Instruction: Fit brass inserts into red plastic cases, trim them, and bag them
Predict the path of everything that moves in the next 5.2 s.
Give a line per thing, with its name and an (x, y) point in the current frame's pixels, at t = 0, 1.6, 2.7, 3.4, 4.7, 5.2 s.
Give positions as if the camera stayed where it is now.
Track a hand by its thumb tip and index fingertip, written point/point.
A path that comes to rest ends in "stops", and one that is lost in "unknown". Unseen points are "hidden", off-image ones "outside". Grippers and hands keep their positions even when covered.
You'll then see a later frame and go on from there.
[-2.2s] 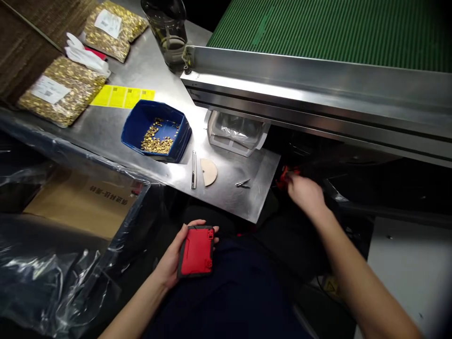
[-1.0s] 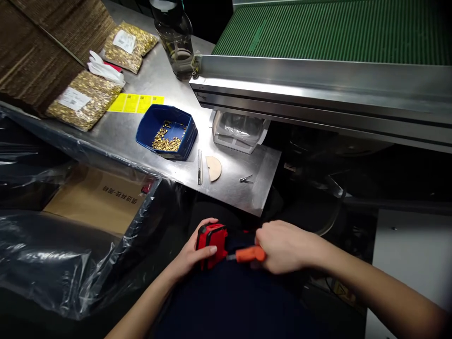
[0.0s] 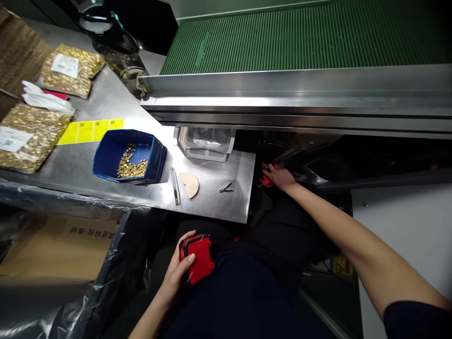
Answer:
red and black plastic case: (198, 259) (244, 210) (244, 210) (244, 210) (271, 230) (284, 232)
small clear plastic bag: hidden (211, 139) (276, 203) (280, 223) (247, 214) (280, 214)
left hand: (195, 248)/(193, 234) (217, 133)/(214, 136) (268, 196)/(261, 187) (270, 214)/(268, 221) (240, 212)/(228, 233) (257, 224)/(256, 231)
right hand: (273, 175)/(264, 172) (303, 192)/(297, 191) (285, 216)/(279, 219) (287, 239)/(293, 245) (279, 248)/(279, 244) (282, 242)/(283, 247)

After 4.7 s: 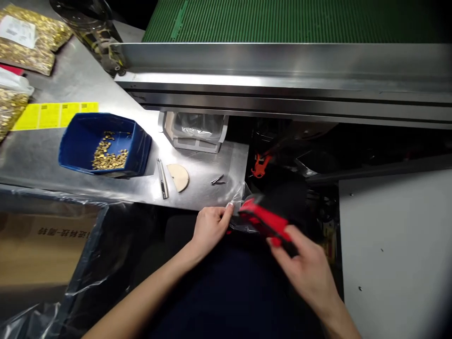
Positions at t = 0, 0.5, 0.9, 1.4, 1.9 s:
red and black plastic case: (266, 222) (278, 224) (258, 213) (245, 231) (249, 231)
small clear plastic bag: (240, 207) (273, 206) (254, 211) (241, 227) (245, 227)
left hand: (232, 205)/(220, 228) (250, 218)/(249, 224) (269, 235)/(272, 238) (234, 225)/(231, 230) (236, 247)/(244, 251)
right hand: (273, 240)/(273, 236) (276, 234)/(277, 239) (265, 233)/(254, 226) (255, 255)/(244, 249) (251, 247)/(242, 245)

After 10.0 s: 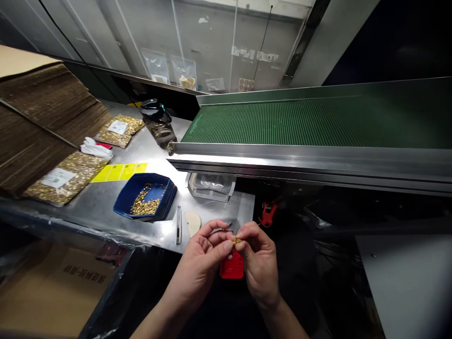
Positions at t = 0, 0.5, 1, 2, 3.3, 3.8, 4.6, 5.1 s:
small bunch of brass inserts: (237, 242) (246, 241) (261, 242) outside hidden hidden hidden hidden
left hand: (235, 242)/(225, 226) (247, 239)/(237, 227) (262, 240)/(250, 225) unknown
right hand: (237, 242)/(237, 243) (248, 242)/(247, 241) (265, 246)/(260, 241) unknown

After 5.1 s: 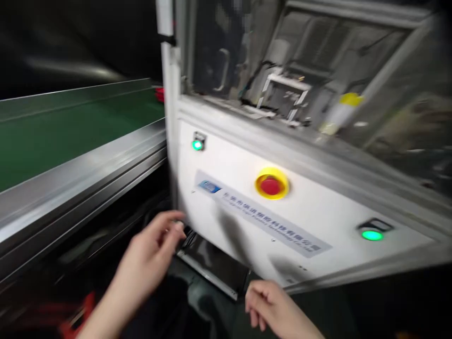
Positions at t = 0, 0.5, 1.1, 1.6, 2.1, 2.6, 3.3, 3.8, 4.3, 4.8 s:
right hand: (249, 293)/(255, 315) outside unknown

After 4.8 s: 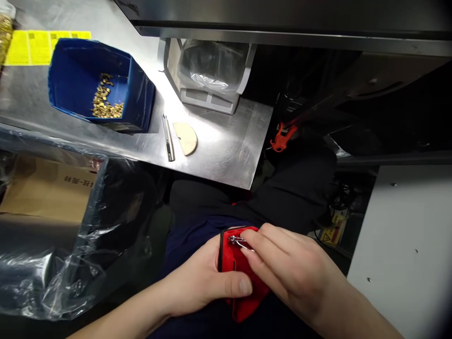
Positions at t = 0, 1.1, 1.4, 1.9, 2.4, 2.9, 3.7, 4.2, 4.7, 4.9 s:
red and black plastic case: (242, 271) (219, 243) (219, 230) (226, 228) (234, 229) (233, 223) (221, 213) (223, 199) (227, 209) (193, 221)
metal nail clipper: (239, 243) (227, 147) stops
left hand: (257, 290)/(264, 258) (229, 234)/(221, 209) (217, 208)/(220, 204) (218, 198)/(229, 193) (235, 243)/(247, 222) (222, 196)/(238, 199) (216, 185)/(232, 187) (241, 230)/(215, 166) (193, 210)/(205, 171) (167, 198)/(198, 180)
right hand: (251, 256)/(238, 246) (233, 167)/(237, 160) (218, 272)/(225, 260) (223, 255)/(231, 257) (230, 247)/(230, 250) (234, 245)/(233, 245) (226, 207)/(220, 204) (235, 196)/(236, 215) (237, 207)/(225, 213) (212, 218)/(210, 232)

